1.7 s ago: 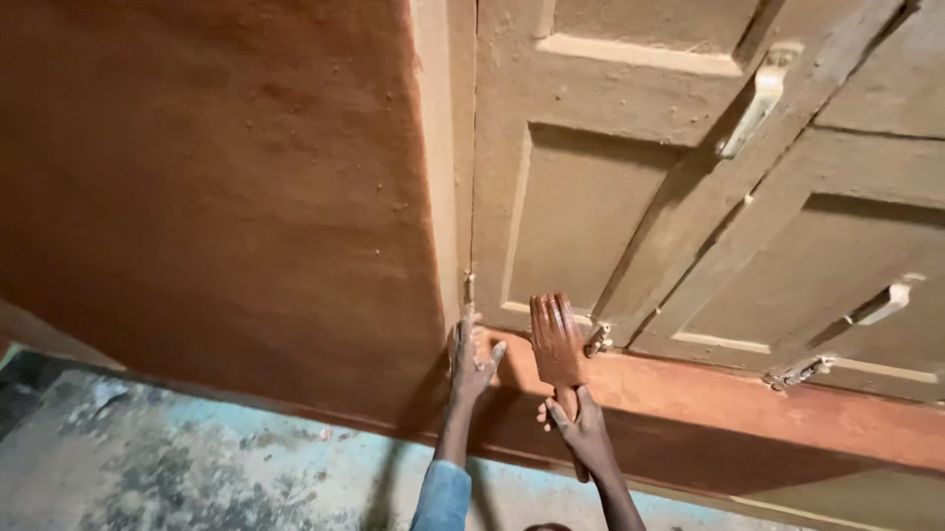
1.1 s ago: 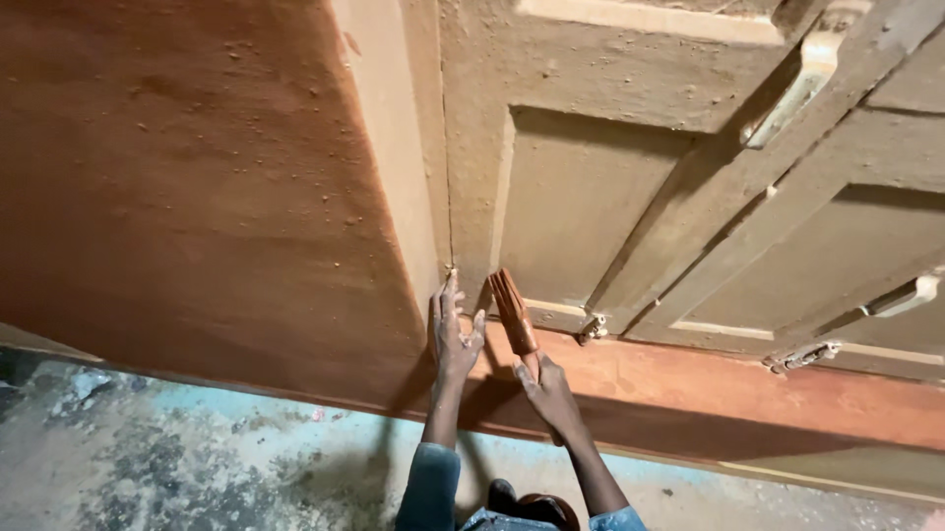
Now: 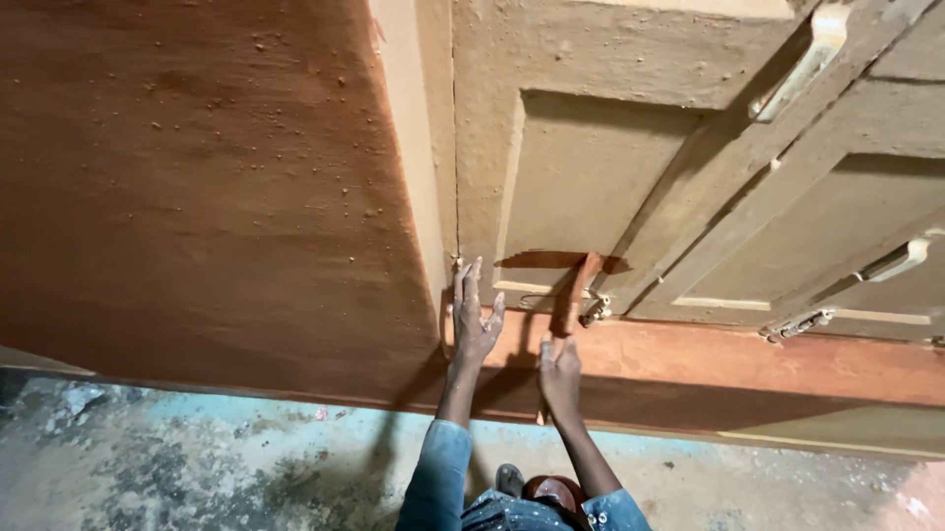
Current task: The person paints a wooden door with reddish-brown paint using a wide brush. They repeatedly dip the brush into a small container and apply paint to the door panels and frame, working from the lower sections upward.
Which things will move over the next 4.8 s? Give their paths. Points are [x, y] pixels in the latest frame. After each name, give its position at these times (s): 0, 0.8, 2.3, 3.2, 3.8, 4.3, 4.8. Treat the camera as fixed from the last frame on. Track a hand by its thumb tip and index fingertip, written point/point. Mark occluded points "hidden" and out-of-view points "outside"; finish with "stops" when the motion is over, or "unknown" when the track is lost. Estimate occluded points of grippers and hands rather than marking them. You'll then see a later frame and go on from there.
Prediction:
wide paintbrush: [563, 323] [607, 347] [528, 341] [558, 346] [501, 337] [499, 337] [549, 334]
left hand: [498, 296]/[477, 258] [489, 295]/[480, 268] [488, 302]/[482, 276] [489, 314]/[480, 288] [481, 303]/[449, 274] [476, 306]/[449, 286] [486, 313]/[457, 286]
right hand: [544, 341]/[552, 348] [592, 358]/[588, 372] [517, 355]/[523, 371] [547, 357]/[543, 366] [492, 354]/[500, 357] [491, 350]/[498, 367] [535, 342]/[528, 349]

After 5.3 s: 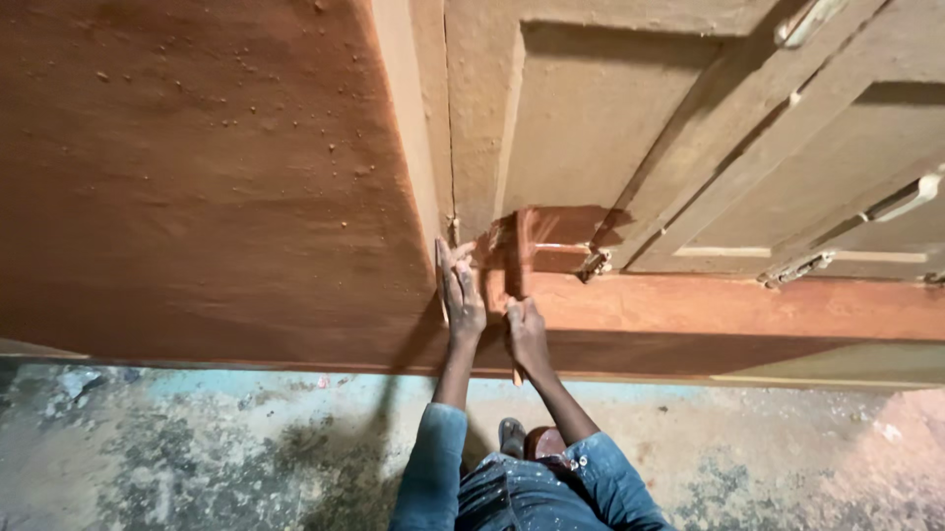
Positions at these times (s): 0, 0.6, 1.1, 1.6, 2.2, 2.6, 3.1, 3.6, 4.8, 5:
wide paintbrush: [520, 288] [528, 296] [576, 286] [531, 290] [600, 295] [513, 299] [588, 283] [570, 271] [611, 279] [594, 302]
left hand: [462, 265]/[441, 236] [484, 259]/[475, 236] [500, 266]/[491, 253] [481, 266]/[486, 257] [488, 256]/[470, 231] [482, 263]/[463, 241] [494, 262]/[475, 239] [499, 249]/[479, 226] [558, 256]/[549, 233] [558, 260]/[550, 236]
right hand: [511, 299]/[513, 311] [526, 310]/[525, 328] [564, 299]/[552, 307] [529, 314]/[535, 322] [583, 306]/[581, 322] [508, 316]/[517, 316] [578, 293]/[569, 305] [553, 284]/[563, 296] [603, 299]/[604, 309] [587, 313]/[593, 323]

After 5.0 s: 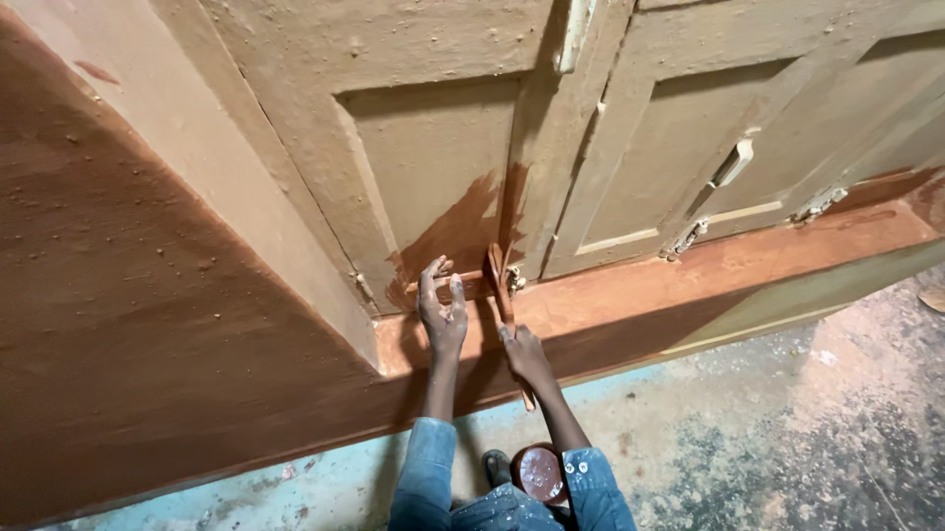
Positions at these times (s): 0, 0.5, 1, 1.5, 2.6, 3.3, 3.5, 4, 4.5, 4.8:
wide paintbrush: [505, 311] [496, 321] [492, 314] [550, 292] [417, 330] [426, 281] [421, 313] [391, 315] [391, 280] [404, 341]
left hand: [455, 278]/[442, 257] [435, 284]/[426, 265] [408, 289]/[396, 272] [407, 290]/[394, 273] [356, 313]/[353, 302] [389, 320]/[374, 311] [379, 320]/[372, 313] [366, 330]/[362, 319] [347, 343]/[354, 320] [350, 335]/[343, 309]
right hand: [500, 323]/[510, 331] [490, 334]/[507, 341] [490, 326]/[511, 322] [542, 308]/[554, 305] [422, 336]/[431, 360] [433, 291]/[426, 310] [427, 318]/[423, 342] [399, 331]/[409, 344] [398, 309]/[397, 322] [407, 344]/[412, 371]

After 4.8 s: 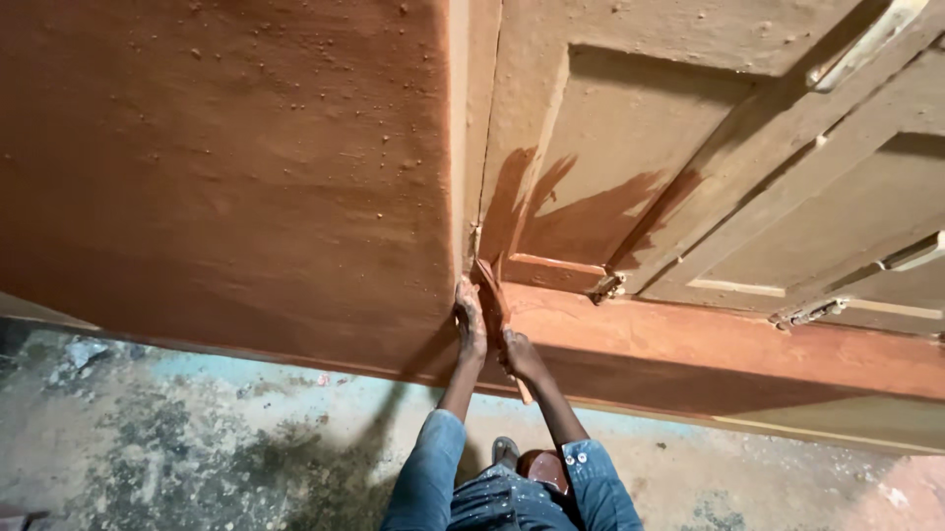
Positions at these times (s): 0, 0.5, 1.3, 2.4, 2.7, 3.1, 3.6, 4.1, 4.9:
wide paintbrush: [502, 317] [557, 251] [581, 334] [481, 270] [486, 306] [513, 247] [493, 293] [509, 257] [510, 305]
left hand: [463, 296]/[459, 268] [481, 305]/[474, 291] [476, 301]/[474, 289] [479, 303]/[485, 292] [476, 308]/[473, 303] [446, 312]/[465, 290] [480, 299]/[473, 287] [468, 310]/[460, 295] [481, 322]/[476, 313]
right hand: [505, 321]/[500, 348] [561, 280]/[541, 290] [592, 338]/[567, 338] [490, 289]/[487, 294] [484, 323]/[485, 325] [524, 267]/[509, 295] [501, 293]/[490, 317] [518, 278]/[503, 297] [518, 314]/[500, 331]

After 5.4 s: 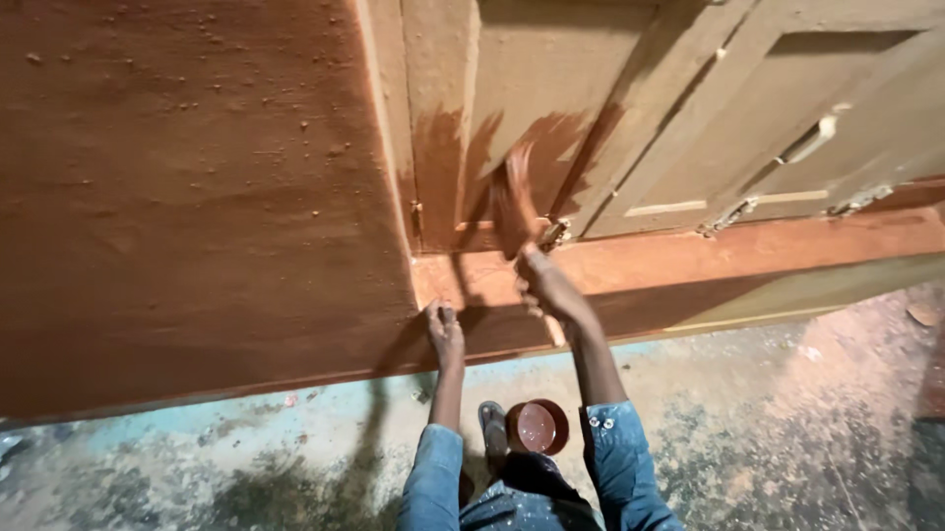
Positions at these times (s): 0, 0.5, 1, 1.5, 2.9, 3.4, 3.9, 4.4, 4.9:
wide paintbrush: [521, 239] [551, 344] [667, 463] [669, 482] [558, 407] [589, 423] [576, 399] [631, 419] [634, 390]
left hand: [446, 303]/[445, 299] [498, 349]/[489, 343] [601, 430]/[583, 414] [622, 489]/[602, 476] [533, 432]/[522, 394] [529, 440]/[523, 396] [560, 430]/[556, 393] [585, 423]/[570, 370] [555, 386]/[533, 347]
right hand: [532, 246]/[525, 273] [561, 356]/[553, 370] [667, 468]/[663, 479] [661, 482]/[662, 494] [570, 416]/[560, 405] [608, 426]/[584, 420] [581, 416]/[586, 408] [625, 448]/[636, 433] [625, 417]/[633, 414]

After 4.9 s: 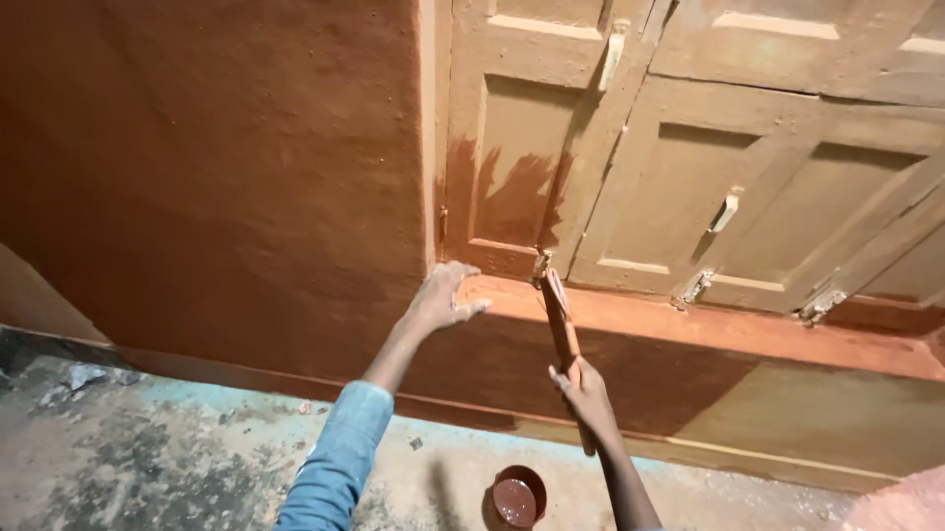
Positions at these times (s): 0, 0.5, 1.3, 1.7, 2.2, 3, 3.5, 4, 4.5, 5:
wide paintbrush: [567, 347] [537, 242] [553, 219] [566, 227] [497, 235] [488, 267] [509, 213] [575, 215] [649, 257] [596, 286]
left hand: [484, 307]/[473, 272] [491, 280]/[461, 195] [447, 206]/[454, 157] [462, 195]/[479, 146] [487, 181]/[468, 146] [474, 196]/[461, 171] [469, 194]/[453, 175] [492, 211]/[477, 186] [547, 227]/[547, 214] [569, 225]/[568, 213]
right hand: [554, 371]/[565, 376] [519, 280]/[533, 284] [543, 222]/[534, 243] [550, 234]/[543, 254] [495, 248]/[501, 265] [484, 275]/[497, 284] [506, 230]/[513, 246] [558, 222]/[555, 241] [634, 265]/[646, 273] [595, 306]/[608, 315]

